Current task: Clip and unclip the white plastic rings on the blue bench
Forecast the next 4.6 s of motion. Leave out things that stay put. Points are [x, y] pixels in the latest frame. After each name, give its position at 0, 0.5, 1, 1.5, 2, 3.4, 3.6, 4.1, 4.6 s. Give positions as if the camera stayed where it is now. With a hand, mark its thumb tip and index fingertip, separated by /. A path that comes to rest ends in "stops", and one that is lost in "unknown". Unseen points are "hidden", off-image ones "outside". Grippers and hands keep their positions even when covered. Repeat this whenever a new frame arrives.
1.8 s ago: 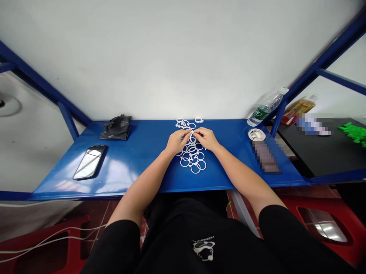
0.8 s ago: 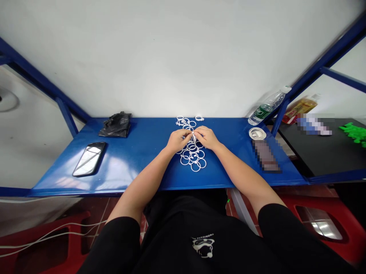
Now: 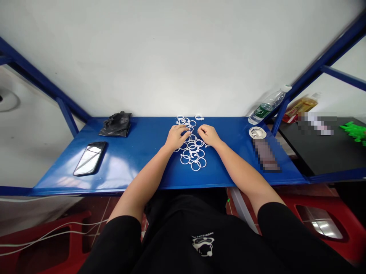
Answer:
right hand: [198, 130]/[198, 134] [194, 138]/[192, 138] [194, 133]/[191, 131] [194, 135]/[190, 132] [192, 137]/[189, 133] [193, 132]/[192, 133] [193, 132]/[193, 135] [196, 129]/[191, 129] [190, 137]/[188, 131]

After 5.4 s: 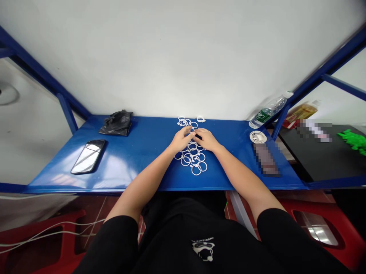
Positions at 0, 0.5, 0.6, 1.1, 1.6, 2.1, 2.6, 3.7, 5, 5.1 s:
white plastic ring: [201, 119] [201, 119] [201, 119] [201, 119] [201, 119] [201, 119] [201, 119] [197, 122] [198, 134] [198, 134]
white plastic ring: [192, 132] [191, 131] [191, 131] [193, 134] [192, 134] [192, 135] [194, 139] hidden hidden hidden
left hand: [193, 133]/[193, 127] [191, 133]/[191, 128] [191, 134]/[192, 128] [192, 134]/[193, 134] [191, 134]/[193, 133] [191, 134]/[193, 135] [189, 132]/[189, 128] [194, 138]/[191, 143] [193, 135]/[195, 134] [193, 135]/[195, 135]
right hand: [192, 138]/[190, 133] [195, 133]/[192, 132] [195, 132]/[192, 132] [193, 134]/[191, 132] [194, 134]/[191, 134] [195, 134]/[191, 135] [209, 126]/[208, 119] [196, 126]/[193, 124] [197, 137]/[196, 131] [197, 136]/[197, 130]

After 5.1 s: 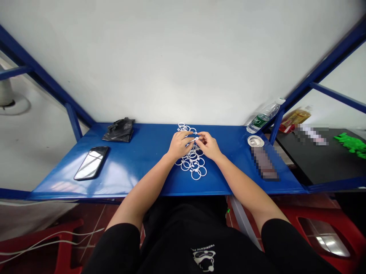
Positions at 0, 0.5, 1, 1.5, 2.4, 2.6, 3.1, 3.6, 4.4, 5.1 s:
left hand: [192, 141]/[194, 140] [194, 142]/[193, 142] [192, 139]/[193, 141] [184, 138]/[185, 134] [189, 140]/[187, 142] [194, 142]/[193, 143] [196, 141]/[197, 142] [193, 143]/[194, 142] [193, 138]/[193, 139] [194, 142]/[192, 144]
right hand: [196, 141]/[196, 135] [196, 141]/[195, 141] [194, 140]/[194, 142] [199, 141]/[196, 141] [197, 141]/[195, 138] [199, 138]/[195, 137] [196, 142]/[194, 145] [201, 136]/[198, 133] [192, 137]/[193, 139] [193, 142]/[194, 144]

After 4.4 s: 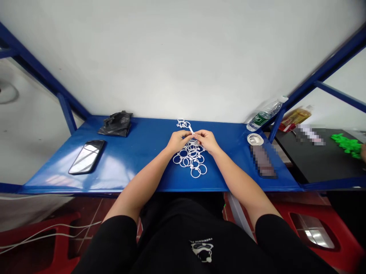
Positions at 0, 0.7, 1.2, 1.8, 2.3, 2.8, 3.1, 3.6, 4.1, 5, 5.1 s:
white plastic ring: [191, 131] [192, 133] [194, 142] hidden hidden hidden hidden hidden hidden hidden hidden
white plastic ring: [187, 124] [187, 124] [187, 124] [188, 127] [187, 129] [188, 129] [189, 130] [194, 137] hidden hidden hidden
left hand: [193, 134]/[193, 135] [193, 138]/[191, 140] [182, 133]/[182, 127] [182, 134]/[184, 129] [182, 136]/[184, 133] [188, 132]/[188, 129] [191, 133]/[192, 133] [194, 136]/[193, 137] [188, 131]/[189, 132] [185, 131]/[185, 131] [188, 132]/[188, 134]
right hand: [192, 133]/[193, 135] [193, 139]/[193, 140] [194, 140]/[193, 139] [189, 143]/[188, 139] [190, 143]/[188, 140] [191, 139]/[189, 135] [191, 138]/[188, 138] [195, 135]/[192, 136] [196, 133]/[194, 134] [194, 136]/[192, 132] [193, 137]/[191, 132]

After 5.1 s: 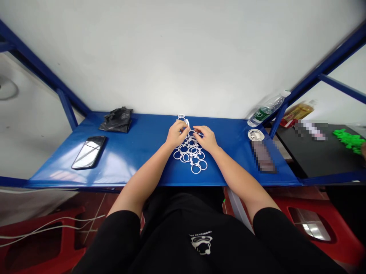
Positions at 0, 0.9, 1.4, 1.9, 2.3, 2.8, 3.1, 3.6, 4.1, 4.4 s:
white plastic ring: [187, 123] [193, 132] [193, 134] [193, 134] [193, 132] hidden hidden hidden hidden hidden
white plastic ring: [181, 118] [181, 118] [181, 118] [181, 118] [181, 118] [181, 118] [181, 119] [185, 125] stops
left hand: [189, 128]/[188, 130] [192, 132]/[193, 131] [192, 133]/[193, 133] [191, 132]/[193, 134] [189, 130]/[190, 132] [182, 121]/[181, 113] [181, 123]/[179, 119] [185, 129]/[184, 129] stops

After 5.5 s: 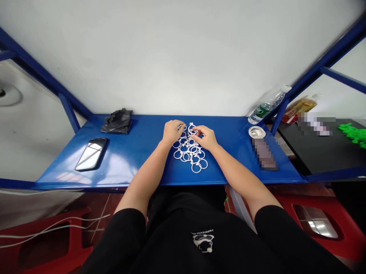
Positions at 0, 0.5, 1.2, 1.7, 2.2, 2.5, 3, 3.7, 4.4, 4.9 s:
white plastic ring: [182, 127] hidden hidden hidden [183, 127] [190, 120] [193, 123] [196, 125] [194, 129] hidden
left hand: [185, 125]/[186, 126] [192, 126]/[193, 126] [196, 128]/[195, 130] [190, 126]/[191, 128] [177, 128]/[178, 127] [186, 124]/[186, 123] [194, 129]/[197, 130] [195, 129]/[193, 128] [189, 128]/[190, 126] [194, 137]/[194, 129]
right hand: [190, 136]/[191, 130] [195, 131]/[195, 127] [198, 127]/[196, 129] [196, 129]/[195, 131] [194, 132]/[193, 133] [194, 130]/[193, 130] [196, 129]/[195, 129] [196, 130]/[194, 132] [198, 134]/[200, 138] [190, 143]/[189, 129]

